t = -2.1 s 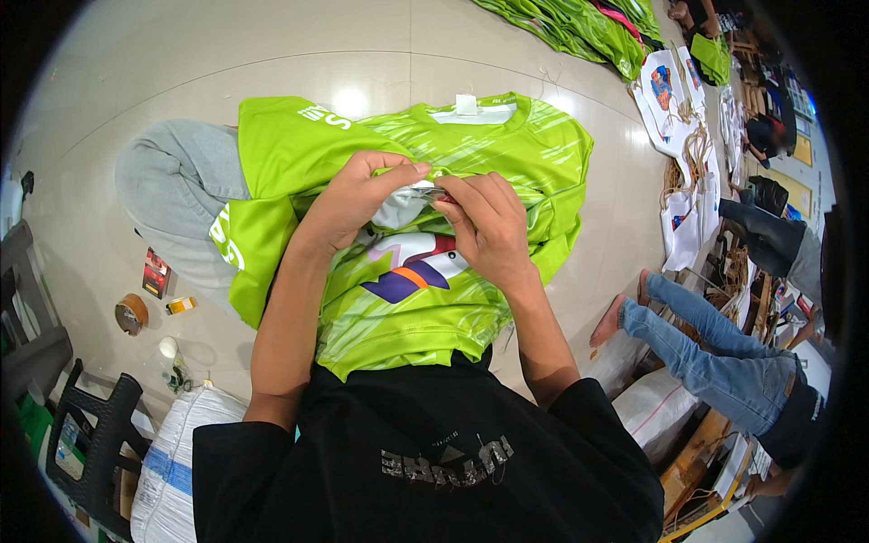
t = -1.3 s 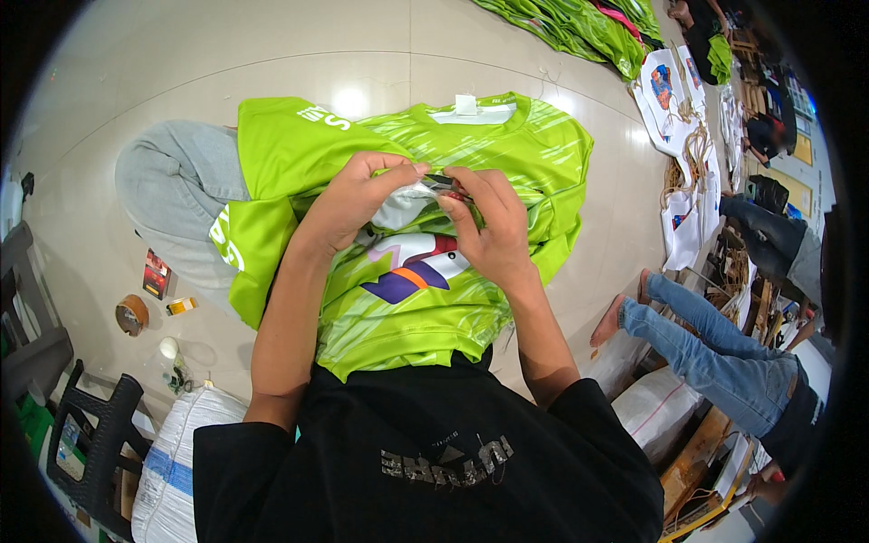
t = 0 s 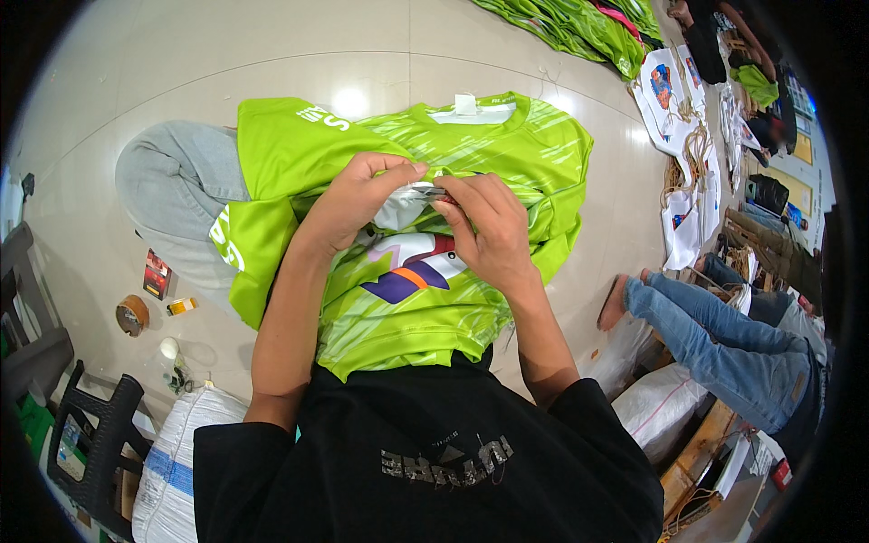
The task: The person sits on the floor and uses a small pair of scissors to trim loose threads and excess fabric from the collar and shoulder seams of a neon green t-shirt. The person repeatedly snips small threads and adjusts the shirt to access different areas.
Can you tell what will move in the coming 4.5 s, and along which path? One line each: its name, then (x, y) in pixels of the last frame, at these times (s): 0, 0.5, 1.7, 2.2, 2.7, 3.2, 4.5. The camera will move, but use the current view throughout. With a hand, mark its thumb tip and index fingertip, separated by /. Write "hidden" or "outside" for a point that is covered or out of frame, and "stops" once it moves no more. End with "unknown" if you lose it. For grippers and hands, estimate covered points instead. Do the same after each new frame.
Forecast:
small red-handled thread snips: (440, 194) (507, 188) (513, 171) (502, 158) (504, 161) (486, 183) (455, 180)
left hand: (421, 168)/(425, 185) (421, 164)/(424, 182) (434, 169)/(426, 172) (444, 206)/(446, 162) (432, 183)/(431, 171) (435, 179)/(434, 174) (429, 181)/(431, 181)
right hand: (440, 206)/(444, 179) (468, 184)/(481, 164) (481, 176)/(482, 183) (474, 163)/(471, 177) (468, 163)/(469, 158) (450, 183)/(455, 169) (452, 193)/(462, 168)

